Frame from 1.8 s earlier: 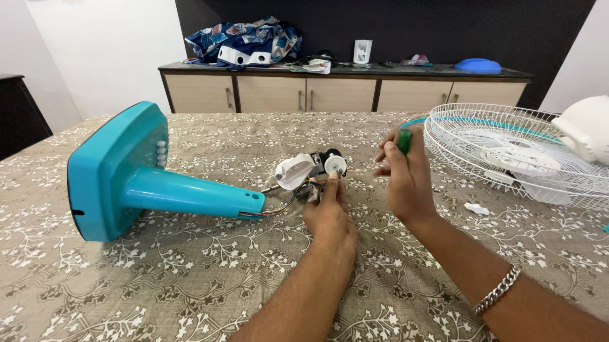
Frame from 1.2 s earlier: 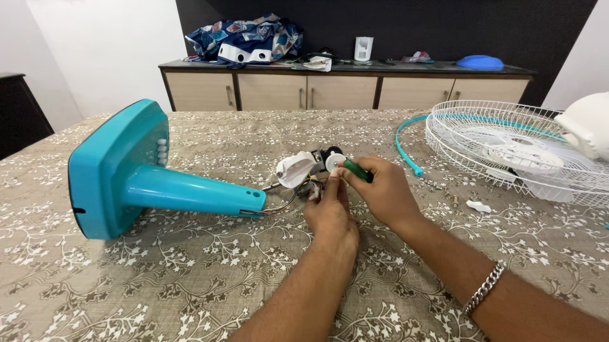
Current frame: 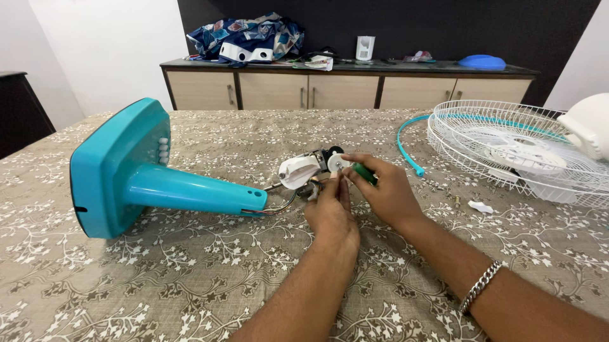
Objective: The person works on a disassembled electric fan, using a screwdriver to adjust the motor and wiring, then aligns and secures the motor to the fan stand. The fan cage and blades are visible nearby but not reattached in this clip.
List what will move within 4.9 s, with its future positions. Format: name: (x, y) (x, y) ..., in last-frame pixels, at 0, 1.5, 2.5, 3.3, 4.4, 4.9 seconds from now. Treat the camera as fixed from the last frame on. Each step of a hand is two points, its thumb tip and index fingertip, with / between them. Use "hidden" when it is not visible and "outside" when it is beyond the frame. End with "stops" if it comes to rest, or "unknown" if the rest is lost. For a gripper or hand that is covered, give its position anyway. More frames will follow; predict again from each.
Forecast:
green-handled screwdriver: (361, 171) (384, 162) (373, 173) (372, 172) (356, 171) (341, 158)
right hand: (348, 174)/(344, 157) (369, 152)/(362, 154) (353, 174)/(357, 170) (351, 170)/(358, 169) (341, 173)/(342, 163) (330, 171)/(344, 164)

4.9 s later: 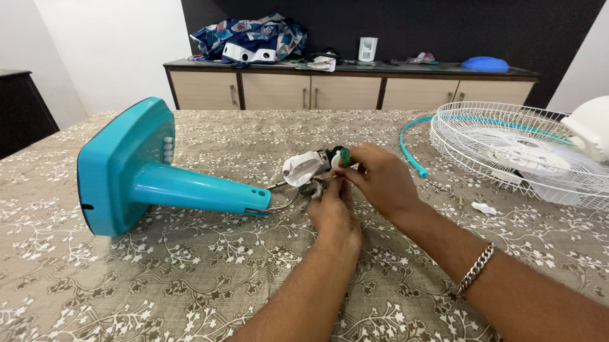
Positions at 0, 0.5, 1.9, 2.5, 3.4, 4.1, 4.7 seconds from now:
green-handled screwdriver: (344, 158) (396, 145) (378, 155) (349, 159) (376, 176) (393, 151) (372, 156)
right hand: (334, 170)/(347, 163) (392, 146)/(382, 157) (361, 155)/(378, 149) (338, 168)/(343, 154) (347, 177)/(350, 171) (381, 148)/(377, 150) (361, 162)/(367, 153)

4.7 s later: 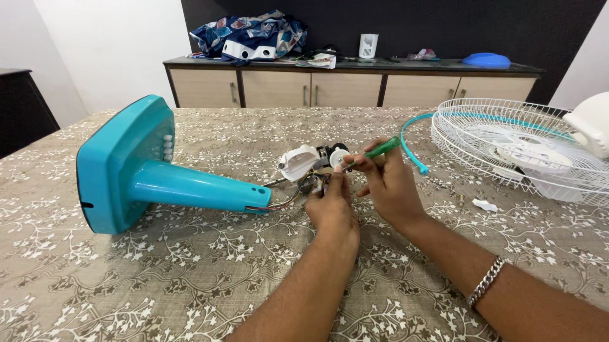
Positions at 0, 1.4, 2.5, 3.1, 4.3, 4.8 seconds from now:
green-handled screwdriver: (372, 153) (349, 154) (364, 136) hidden hidden hidden
right hand: (361, 159)/(367, 150) (336, 165)/(341, 127) (353, 141)/(364, 120) (325, 177)/(304, 157) (342, 175)/(324, 154) (340, 171)/(327, 153)

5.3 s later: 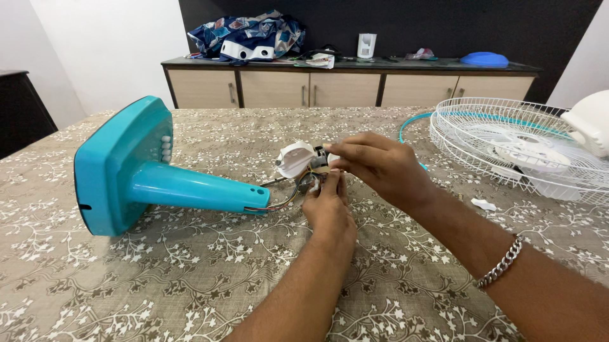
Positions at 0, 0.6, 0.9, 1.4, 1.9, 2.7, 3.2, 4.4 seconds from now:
green-handled screwdriver: hidden (397, 164) (399, 167) (377, 170) (377, 172) (376, 186) (371, 190) hidden
left hand: (335, 171)/(327, 172) (334, 168)/(327, 170) (336, 171)/(329, 171) (344, 178)/(328, 176) (338, 175)/(328, 174) (342, 174)/(341, 174) (341, 172)/(345, 173) (336, 169)/(342, 170)
right hand: (338, 169)/(330, 148) (416, 134)/(398, 143) (379, 159)/(369, 157) (356, 170)/(352, 164) (355, 173)/(351, 163) (360, 182)/(369, 182) (352, 183)/(365, 182) (358, 190)/(341, 168)

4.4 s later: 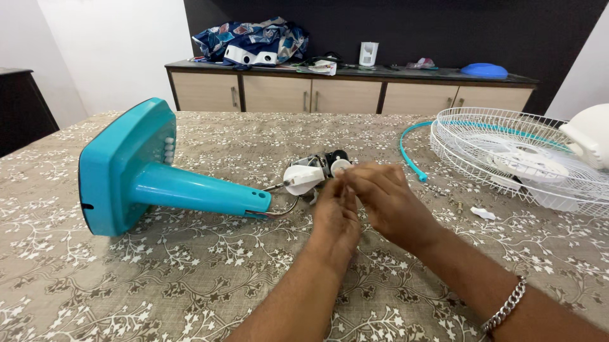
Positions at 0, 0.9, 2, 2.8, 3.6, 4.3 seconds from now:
green-handled screwdriver: hidden (357, 180) (354, 191) hidden hidden (361, 161)
right hand: (359, 196)/(343, 174) (351, 199)/(340, 181) (349, 200)/(347, 185) (352, 190)/(333, 172) (360, 172)/(350, 150) (356, 171)/(357, 154)

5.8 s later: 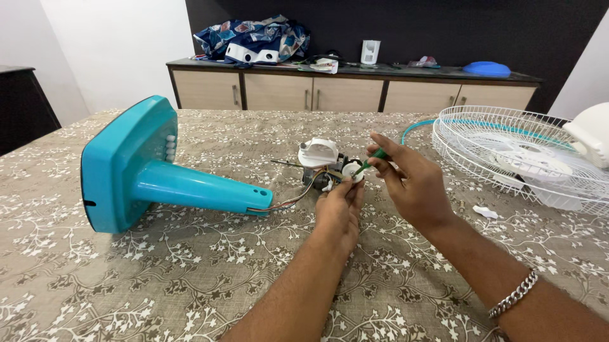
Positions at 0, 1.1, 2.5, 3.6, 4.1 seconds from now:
green-handled screwdriver: (371, 161) (374, 158) (407, 155) hidden (413, 207)
fan motor with white plastic bracket: (328, 168) (328, 168) (328, 167) (329, 168) (313, 174)
left hand: (347, 180)/(347, 181) (349, 179)/(346, 179) (344, 177)/(338, 181) (279, 180)/(296, 179) (241, 186)/(239, 195)
right hand: (375, 163)/(372, 131) (375, 161)/(374, 132) (392, 156)/(393, 137) (329, 170)/(336, 155) (312, 207)/(326, 161)

